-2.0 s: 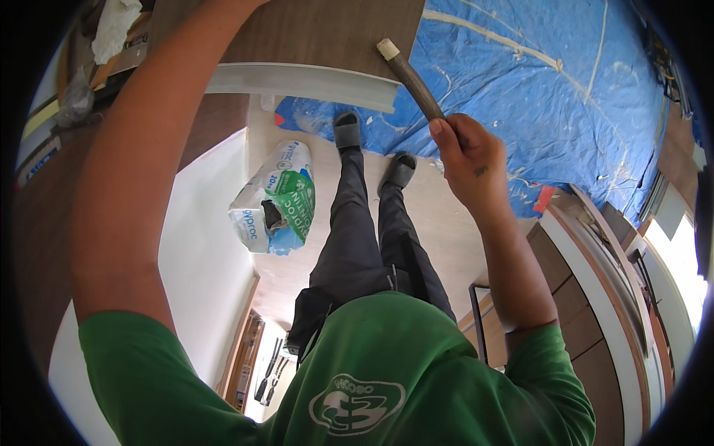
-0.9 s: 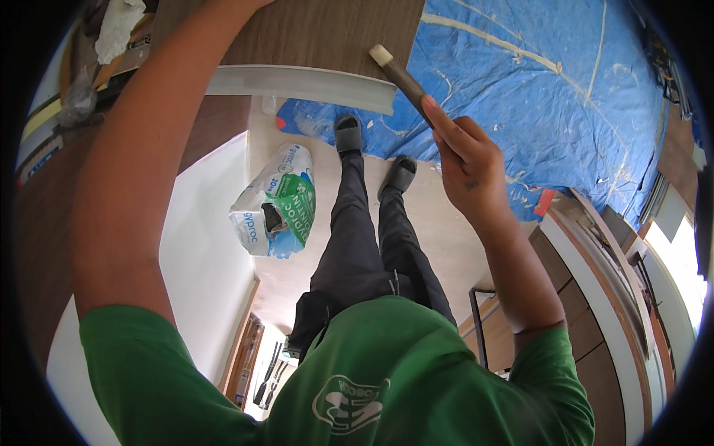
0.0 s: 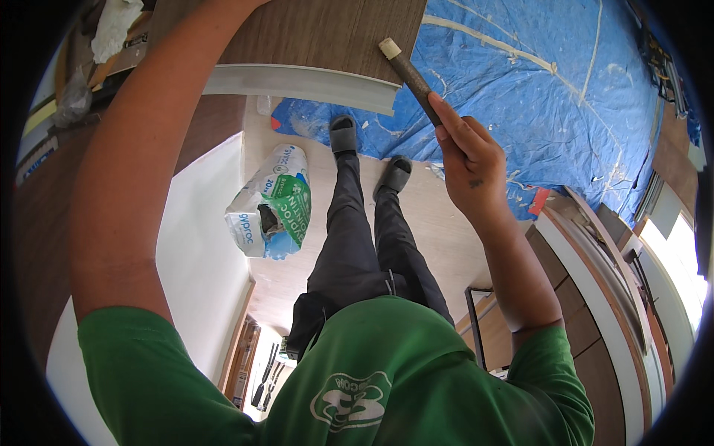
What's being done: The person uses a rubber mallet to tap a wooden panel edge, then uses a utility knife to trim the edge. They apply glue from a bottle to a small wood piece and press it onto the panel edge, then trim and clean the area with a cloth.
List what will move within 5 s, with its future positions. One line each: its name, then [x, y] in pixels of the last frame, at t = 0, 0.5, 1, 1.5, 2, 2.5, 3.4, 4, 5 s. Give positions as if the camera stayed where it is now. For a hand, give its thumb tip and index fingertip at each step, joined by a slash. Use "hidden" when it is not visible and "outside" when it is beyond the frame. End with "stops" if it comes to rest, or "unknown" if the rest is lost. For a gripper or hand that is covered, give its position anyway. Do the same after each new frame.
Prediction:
flat metal file with black handle: [433, 107] [433, 113] [428, 102] [426, 113] [425, 97] [422, 108] [435, 109] [418, 85] [426, 92]
right hand: [442, 131]/[433, 95] [442, 140]/[432, 100] [435, 125]/[428, 87] [423, 134]/[428, 97] [401, 90]/[404, 94] [417, 108]/[412, 103] [434, 117]/[439, 125] [420, 96]/[426, 103] [427, 99]/[433, 110]

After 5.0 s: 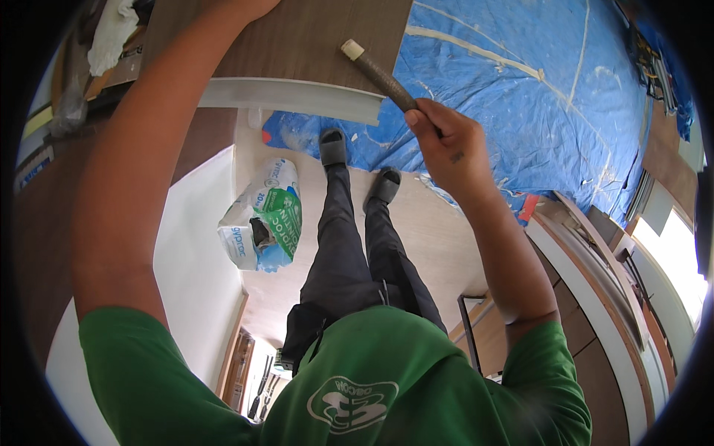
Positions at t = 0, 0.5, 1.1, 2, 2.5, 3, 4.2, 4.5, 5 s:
flat metal file with black handle: [412, 108] [416, 105] [422, 119] [414, 92] [412, 60] [466, 190] [447, 207] [446, 210] [444, 214]
right hand: [412, 115]/[419, 125] [416, 109]/[421, 119] [422, 121]/[421, 125] [416, 99]/[419, 107] [411, 75]/[416, 81] [460, 176]/[455, 177] [443, 198]/[440, 196] stops

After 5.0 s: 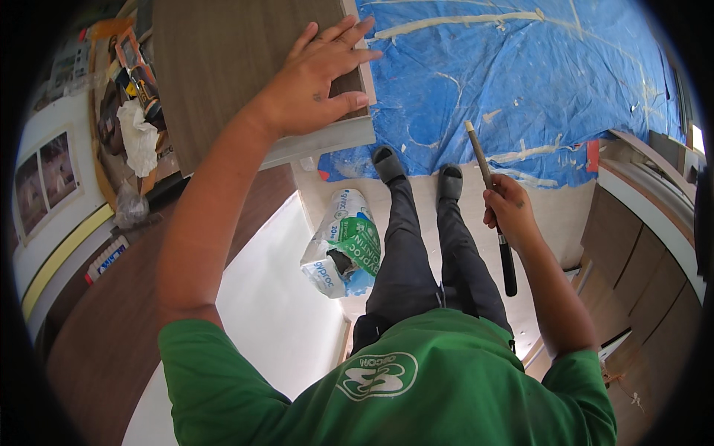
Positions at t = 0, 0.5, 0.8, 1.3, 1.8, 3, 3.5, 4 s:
flat metal file with black handle: [491, 195] [480, 152] [421, 119] [384, 67] [382, 75] [381, 66] [384, 71] [409, 109]
left hand: [361, 98]/[376, 62] [253, 28]/[228, 8] [225, 25]/[200, 19] [231, 24]/[204, 18] [229, 25]/[203, 20] stops
right hand: [484, 186]/[481, 178] [483, 178]/[475, 139] [448, 147]/[418, 113] [414, 96]/[382, 66] [415, 102]/[379, 72] [406, 92]/[376, 60] [411, 102]/[380, 67] [424, 124]/[394, 91]

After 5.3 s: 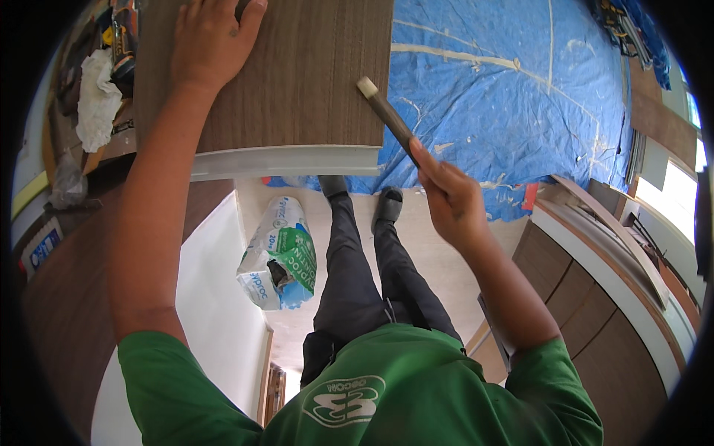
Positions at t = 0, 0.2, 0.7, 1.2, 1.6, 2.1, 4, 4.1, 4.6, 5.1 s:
flat metal file with black handle: [413, 149] [392, 76] [405, 121] [473, 96] [477, 191] [471, 202] [423, 158] [423, 158] [419, 107] [422, 123]
right hand: [420, 165]/[408, 131] [405, 110]/[393, 72] [415, 146]/[403, 110] [469, 100]/[465, 67] [473, 192]/[480, 166] [467, 204]/[474, 178] [434, 187]/[427, 150] [433, 187]/[426, 149] [435, 143]/[417, 106] [435, 158]/[416, 116]

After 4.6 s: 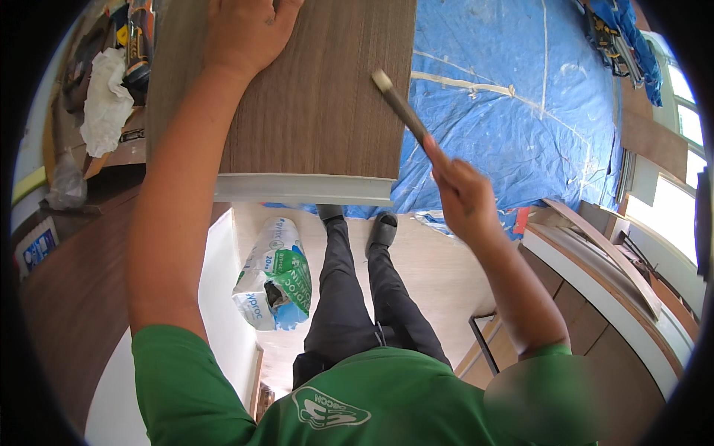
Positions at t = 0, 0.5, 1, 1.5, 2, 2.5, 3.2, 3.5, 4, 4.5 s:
flat metal file with black handle: [426, 140] [429, 155] [423, 125] [478, 153] [469, 169] [422, 58] [419, 45] [418, 39] [428, 25] [428, 22]
left hand: outside outside outside [410, 82]/[407, 24] outside outside stops
right hand: [439, 175]/[426, 140] [439, 189]/[425, 149] [434, 154]/[422, 121] [472, 145]/[463, 149] [466, 175]/[467, 154] [405, 49]/[402, 56] [406, 44]/[406, 50] [408, 36]/[405, 43] [412, 25]/[403, 27] [411, 24]/[403, 25]

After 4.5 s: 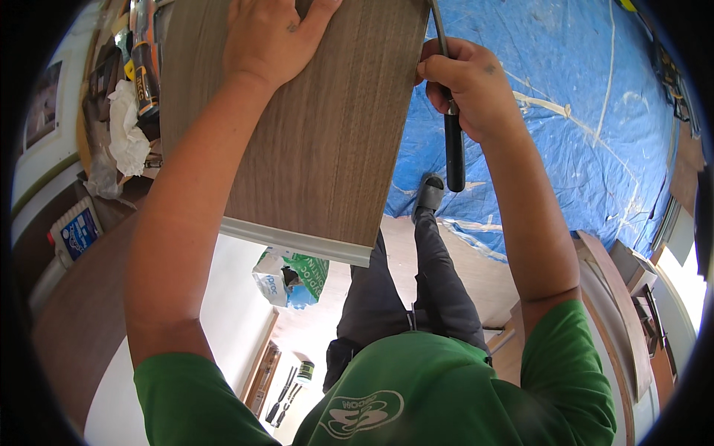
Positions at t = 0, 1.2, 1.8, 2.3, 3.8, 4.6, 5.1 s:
flat metal file with black handle: [445, 61] [577, 218] [617, 65] hidden hidden hidden hidden
right hand: [422, 66]/[416, 62] [570, 228]/[568, 220] [600, 69]/[603, 67] unknown

